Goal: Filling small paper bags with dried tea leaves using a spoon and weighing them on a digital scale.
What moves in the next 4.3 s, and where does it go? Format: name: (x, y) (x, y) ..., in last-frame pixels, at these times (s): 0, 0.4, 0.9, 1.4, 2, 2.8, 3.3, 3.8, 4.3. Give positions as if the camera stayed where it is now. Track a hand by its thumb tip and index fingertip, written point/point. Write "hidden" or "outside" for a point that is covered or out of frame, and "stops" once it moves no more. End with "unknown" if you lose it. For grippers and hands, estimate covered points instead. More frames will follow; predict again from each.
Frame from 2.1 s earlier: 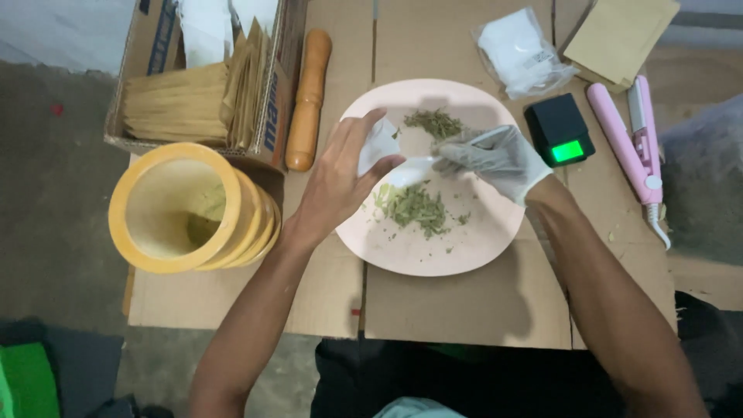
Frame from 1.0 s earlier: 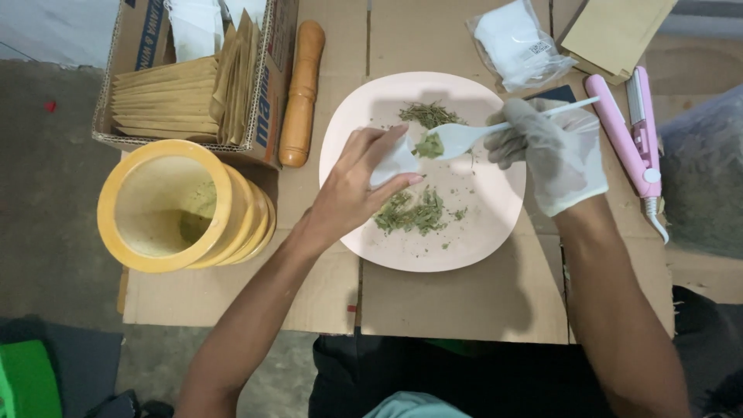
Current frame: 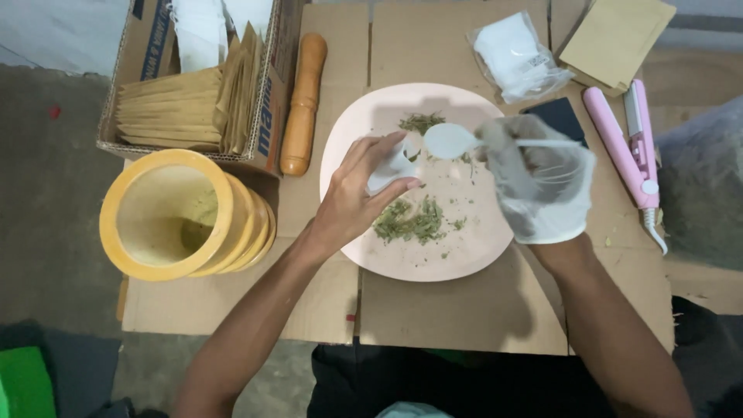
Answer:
white plastic spoon: (474, 143) (459, 152) (469, 200) (434, 187) (470, 152) (460, 144) (420, 201) (442, 179) (428, 197)
small white tea bag: (392, 167) (391, 168) (375, 152) (378, 154) (401, 178) (383, 166) (373, 146) (373, 161) (379, 168)
left hand: (417, 183)/(404, 132) (415, 183)/(404, 132) (400, 168)/(382, 117) (402, 171)/(386, 121) (423, 195)/(414, 146) (408, 176)/(400, 132) (382, 148)/(386, 113) (401, 173)/(389, 116) (404, 187)/(395, 129)
right hand: (478, 127)/(476, 149) (470, 140)/(468, 155) (481, 163)/(478, 182) (436, 162)/(438, 169) (486, 121)/(484, 133) (478, 130)/(477, 129) (416, 196)/(411, 195) (440, 173)/(439, 170) (425, 177)/(428, 187)

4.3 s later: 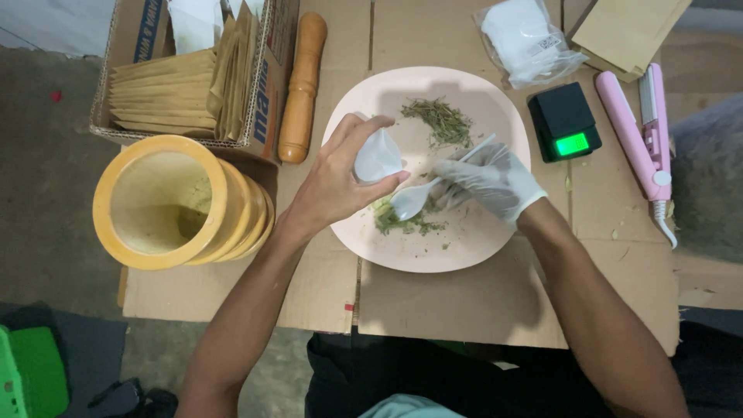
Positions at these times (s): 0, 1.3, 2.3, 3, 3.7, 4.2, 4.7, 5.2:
white plastic spoon: (428, 187) (463, 133) (420, 183) (434, 178) (473, 130) (456, 194) (439, 202) (426, 192)
small white tea bag: (377, 157) (377, 149) (367, 142) (373, 146) (380, 148) stops
left hand: (403, 177)/(394, 116) (401, 166)/(391, 120) (394, 158)/(379, 109) (398, 164)/(388, 115) (403, 168)/(395, 120) stops
right hand: (425, 166)/(429, 176) (480, 122)/(477, 121) (410, 173)/(415, 174) (452, 141)/(447, 150) (498, 118)/(483, 127) (458, 179)/(459, 193) (433, 178)/(443, 196) (418, 176)/(427, 182)

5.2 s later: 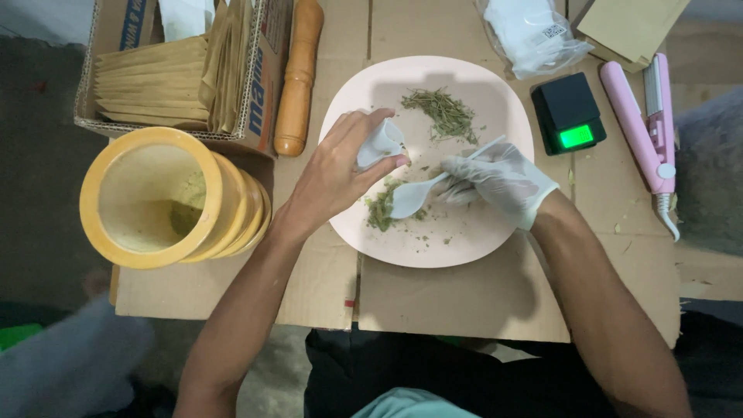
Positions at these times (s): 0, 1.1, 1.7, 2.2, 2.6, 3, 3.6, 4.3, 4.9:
white plastic spoon: (428, 185) (460, 139) (476, 125) (434, 177) (415, 183) (403, 178) (417, 168) (439, 191) (473, 136)
small white tea bag: (381, 143) (387, 146) (383, 143) (380, 136) (374, 134) (374, 131) (370, 131) (376, 137) (392, 156)
left hand: (402, 161)/(394, 112) (409, 167)/(402, 117) (406, 161)/(396, 114) (401, 159)/(391, 110) (396, 154)/(384, 104) (396, 149)/(383, 102) (392, 150)/(381, 102) (397, 155)/(388, 105) (413, 176)/(408, 126)
right hand: (421, 168)/(429, 174) (485, 112)/(474, 125) (489, 114)/(486, 112) (435, 170)/(439, 180) (413, 175)/(415, 171) (402, 163)/(402, 172) (418, 159)/(423, 155) (459, 158)/(467, 173) (483, 123)/(480, 128)

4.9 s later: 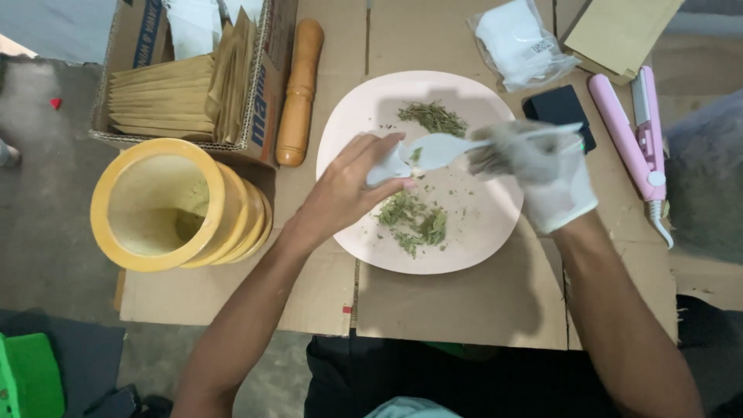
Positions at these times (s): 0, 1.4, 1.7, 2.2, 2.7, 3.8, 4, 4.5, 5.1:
white plastic spoon: (467, 145) (449, 205) (435, 217) (459, 212) (450, 199) (442, 141) (438, 145) (453, 180) (440, 181)
small white tea bag: (389, 165) (376, 148) (375, 149) (374, 151) (377, 148) (382, 162) (381, 158) (382, 151) (381, 151)
left hand: (409, 183)/(403, 136) (396, 165)/(385, 120) (394, 165)/(385, 119) (395, 166)/(383, 122) (394, 165)/(385, 121) (406, 178)/(396, 129) (405, 174)/(394, 127) (401, 170)/(392, 126) (401, 169)/(390, 125)
right hand: (475, 132)/(473, 137) (452, 196)/(452, 206) (443, 202)/(441, 211) (481, 196)/(472, 197) (444, 175)/(451, 190) (455, 125)/(457, 134) (446, 138)/(449, 140) (459, 153)/(457, 162) (448, 173)/(452, 169)

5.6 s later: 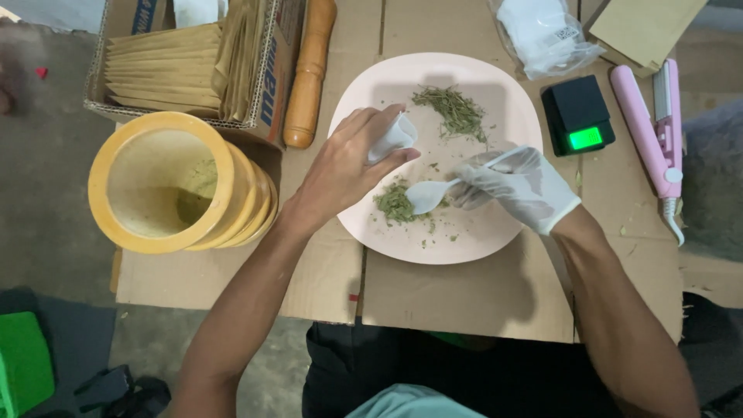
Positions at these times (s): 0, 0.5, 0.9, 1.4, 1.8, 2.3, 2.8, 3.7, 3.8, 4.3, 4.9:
white plastic spoon: (445, 187) (429, 171) (494, 117) (463, 132) (489, 130) (417, 198) (427, 178) (424, 135) (417, 162) (453, 127) (458, 164)
small white tea bag: (394, 136) (389, 130) (397, 139) (398, 142) (396, 136) (388, 127) (381, 123) stops
left hand: (413, 156)/(403, 107) (410, 151)/(401, 101) (418, 160)/(407, 109) (421, 161)/(409, 113) (415, 154)/(405, 109) (405, 145)/(395, 99) (400, 140)/(389, 93) stops
right hand: (447, 170)/(446, 183) (426, 155)/(431, 166) (523, 98)/(505, 112) (479, 125)/(477, 119) (504, 119)/(502, 116) (426, 183)/(424, 179) (419, 164)/(422, 167) (425, 149)/(426, 146) (418, 154)/(419, 150) (418, 142)/(420, 140) (463, 164)/(462, 150)

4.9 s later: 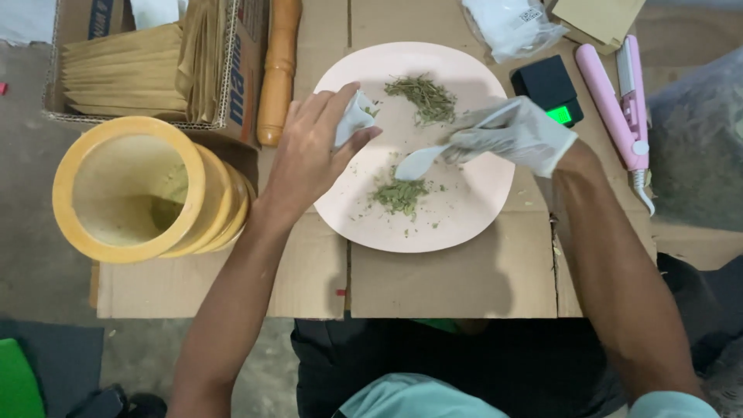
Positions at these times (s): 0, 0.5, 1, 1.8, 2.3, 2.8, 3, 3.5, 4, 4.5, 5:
white plastic spoon: (435, 152) (454, 146) (418, 178) (457, 111) (444, 138) (399, 183) (422, 179) (436, 184) (429, 153) (439, 155) (424, 179)
small white tea bag: (355, 117) (358, 119) (359, 121) (371, 131) (363, 123) stops
left hand: (376, 134)/(358, 88) (377, 134)/(362, 89) (378, 136)/(366, 89) (395, 150)/(384, 101) (384, 139)/(371, 92) (378, 135)/(365, 88) stops
right hand: (439, 151)/(438, 138) (474, 138)/(465, 136) (413, 160)/(420, 170) (474, 95)/(469, 103) (446, 130)/(444, 131) (400, 166)/(401, 171) (420, 161)/(420, 165) (442, 170)/(445, 181) (447, 153)/(441, 139) (451, 149)/(448, 145) (418, 166)/(424, 172)

